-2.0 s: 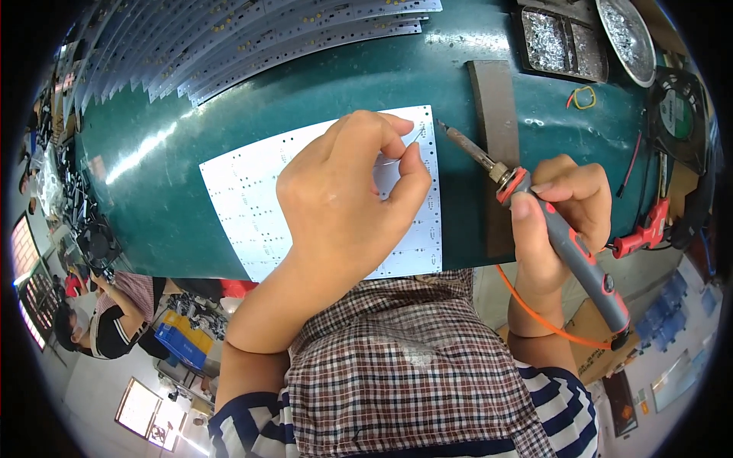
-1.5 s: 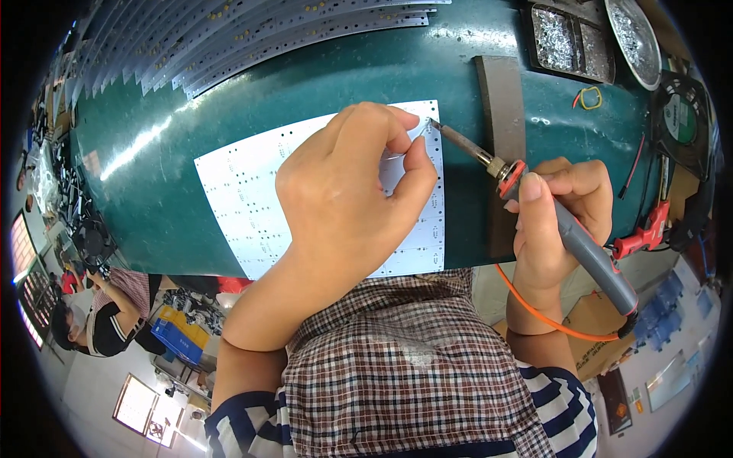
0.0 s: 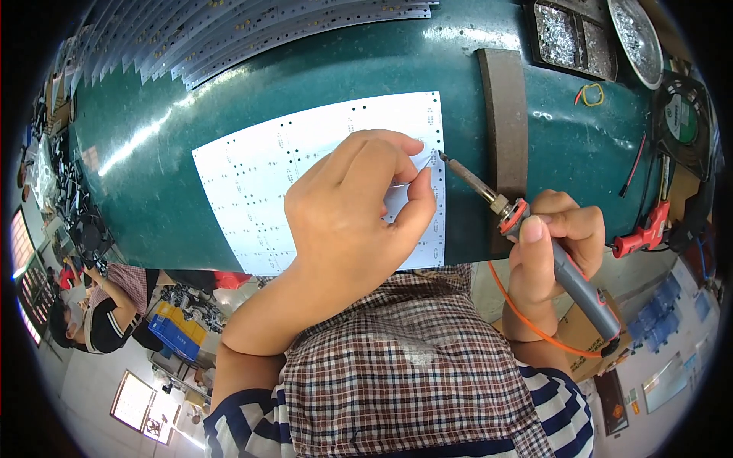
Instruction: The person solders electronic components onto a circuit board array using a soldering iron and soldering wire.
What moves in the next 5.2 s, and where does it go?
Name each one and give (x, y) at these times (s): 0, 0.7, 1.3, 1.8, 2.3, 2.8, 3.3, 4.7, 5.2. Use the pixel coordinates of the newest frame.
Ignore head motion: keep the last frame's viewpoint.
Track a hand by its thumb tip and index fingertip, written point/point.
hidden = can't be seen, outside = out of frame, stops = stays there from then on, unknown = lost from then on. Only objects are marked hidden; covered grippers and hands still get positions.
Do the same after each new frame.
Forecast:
grey and red soldering iron: (529, 230) (524, 233) (526, 238) (522, 261) (518, 265) (517, 268) (518, 285) (517, 296) (504, 304)
thin solder wire: (405, 183) (412, 181) (417, 186) (416, 210) (417, 208) (420, 211) (418, 237) (419, 244) (416, 255)
left hand: (414, 176)/(403, 178) (420, 172)/(412, 174) (418, 185)/(416, 181) (418, 205)/(415, 205) (419, 204)/(419, 203) (417, 210)/(419, 206) (420, 234)/(419, 233) (415, 242)/(417, 240) (419, 252)/(419, 253)
right hand: (519, 221)/(548, 228) (513, 221)/(542, 228) (512, 228)/(542, 236) (508, 254)/(537, 255) (504, 255)/(532, 257) (502, 261)/(532, 263) (506, 278)/(534, 281) (504, 293)/(529, 293) (492, 297)/(516, 299)

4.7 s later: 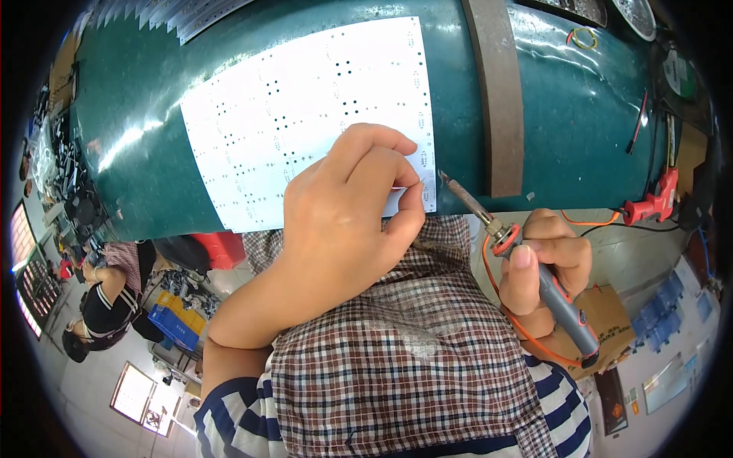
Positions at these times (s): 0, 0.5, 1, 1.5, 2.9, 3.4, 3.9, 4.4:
grey and red soldering iron: (520, 253) (506, 264) (504, 266) (502, 268) (453, 110) (455, 121) (460, 129) (468, 149)
thin solder wire: (403, 189) (401, 205) (404, 204) (404, 208) (315, 76) (322, 81) (319, 84) (321, 121)
left hand: (400, 189)/(400, 183) (405, 204)/(405, 202) (406, 203)/(406, 201) (406, 207)/(407, 203) (330, 69)/(320, 66) (335, 79)/(328, 71) (332, 83)/(324, 72) (332, 119)/(323, 112)
right hand: (504, 249)/(533, 249) (490, 255)/(519, 258) unknown

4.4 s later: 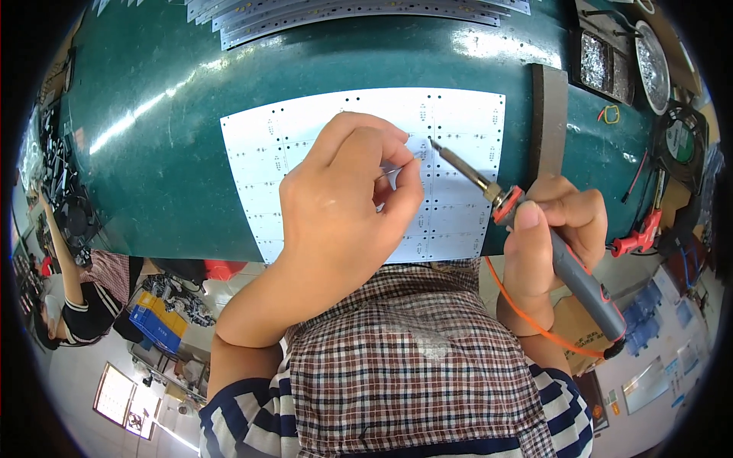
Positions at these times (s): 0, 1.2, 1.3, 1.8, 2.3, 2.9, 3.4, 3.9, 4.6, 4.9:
grey and red soldering iron: (528, 223) (516, 235) (516, 236) (515, 259) (508, 258) (507, 264) (507, 260) (513, 274) (496, 277) (497, 279)
thin solder wire: (393, 169) (404, 168) (404, 169) (401, 204) (403, 200) (404, 205) (390, 212) (391, 234) (400, 227) (401, 226)
left hand: (402, 167)/(399, 163) (405, 171)/(407, 160) (404, 172)/(405, 161) (408, 200)/(400, 200) (409, 194)/(403, 193) (404, 207)/(404, 200) (393, 211)/(392, 208) (398, 228)/(388, 230) (407, 220)/(401, 224) (409, 223)/(404, 222)
right hand: (512, 204)/(544, 215) (501, 220)/(531, 229) (501, 222)/(531, 230) (502, 253)/(530, 259) (491, 249)/(521, 252) (490, 254)/(521, 259) (492, 246)/(518, 254) (502, 264)/(527, 268) (481, 266)/(506, 271) (481, 269)/(506, 274)

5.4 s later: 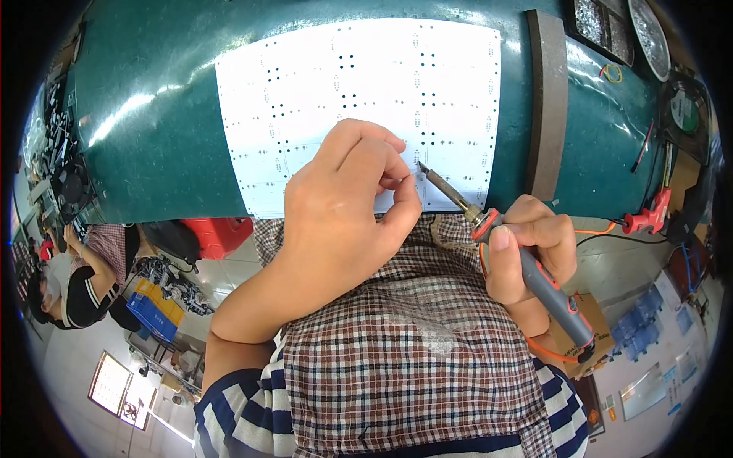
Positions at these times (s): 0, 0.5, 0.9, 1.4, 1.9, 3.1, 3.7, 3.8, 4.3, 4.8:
grey and red soldering iron: (503, 240) (501, 262) (498, 260) (496, 264) (496, 265) (465, 103) (467, 116) (467, 115) (477, 120) (466, 121)
thin solder wire: (396, 182) (391, 205) (394, 202) (395, 204) (398, 211) (310, 75) (322, 79) stops
left hand: (398, 182)/(397, 174) (398, 202)/(396, 198) (398, 201)/(395, 200) (402, 203)/(397, 201) (401, 214)/(397, 209) (335, 63)/(318, 68) (340, 72)/(326, 72) (339, 72)/(326, 73) (332, 76)/(324, 74) (334, 74)/(326, 71)
right hand: (486, 230)/(517, 236) (488, 251)/(517, 256) (484, 250)/(512, 255) (481, 253)/(510, 257) (482, 255)/(510, 259) (438, 78)/(479, 92) (452, 85)/(489, 111) (453, 86)/(489, 113) (455, 98)/(496, 111) (445, 99)/(487, 111)

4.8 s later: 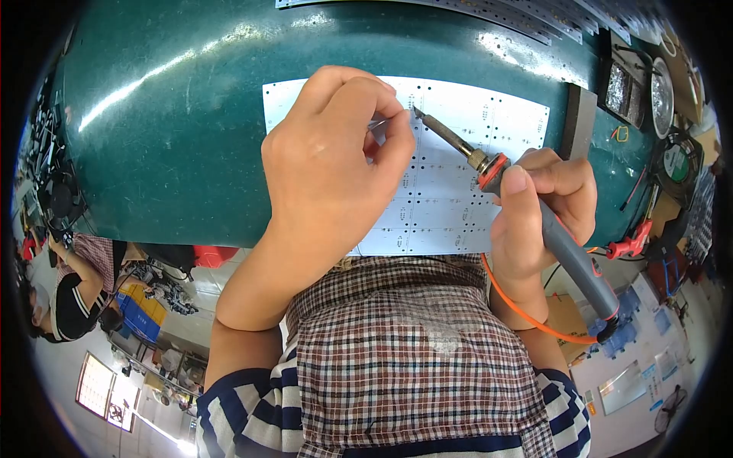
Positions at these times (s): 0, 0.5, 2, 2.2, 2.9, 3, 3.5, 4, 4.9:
grey and red soldering iron: (517, 192) (525, 211) (503, 234) (509, 240) (496, 252) (495, 252) (494, 256) (494, 258) (484, 273)
thin solder wire: (379, 123) (381, 147) (385, 166) (377, 172) (383, 193) (384, 193) (387, 191) (384, 198) (380, 217)
left hand: (390, 115)/(386, 114) (384, 144)/(379, 141) (391, 163)/(389, 154) (382, 176)/(373, 172) (394, 184)/(385, 184) (394, 183)/(385, 184) (392, 190)/(393, 185) (388, 196)/(385, 190) (389, 210)/(382, 214)
right hand: (503, 170)/(533, 185) (513, 192)/(544, 205) (487, 219)/(519, 227) (493, 227)/(524, 235) (480, 240)/(508, 246) (480, 240)/(507, 246) (479, 244)/(507, 251) (480, 248)/(507, 254) (471, 264)/(497, 267)

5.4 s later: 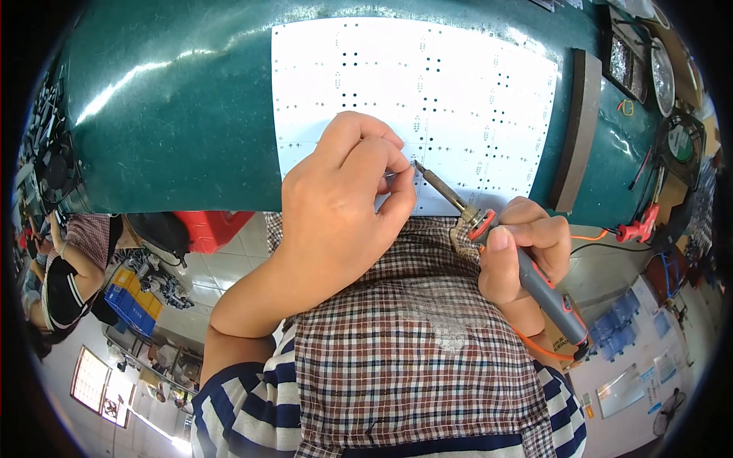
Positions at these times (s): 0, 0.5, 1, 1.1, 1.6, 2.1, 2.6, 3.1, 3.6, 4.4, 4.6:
grey and red soldering iron: (499, 240) (496, 244) (502, 237) (516, 236) (492, 260) (488, 257) (488, 253) (484, 260) (482, 261) (667, 159) (651, 184)
thin solder wire: (391, 175) (390, 178) (375, 187) (377, 194) (384, 203) (384, 200) (385, 200) (385, 200) (383, 203) (304, 193) (292, 132)
left hand: (397, 174)/(395, 170) (394, 178)/(394, 173) (381, 186)/(377, 183) (382, 194)/(379, 191) (392, 200)/(387, 200) (394, 197)/(388, 196) unknown
right hand: (486, 229)/(512, 235) (481, 232)/(508, 239) (491, 223)/(519, 233) (509, 227)/(532, 235) (479, 251)/(503, 256) (474, 246)/(499, 252) (475, 244)/(500, 250) (471, 249)/(496, 255) (469, 250)/(494, 256) (666, 134)/(664, 150) (660, 162)/(658, 179)

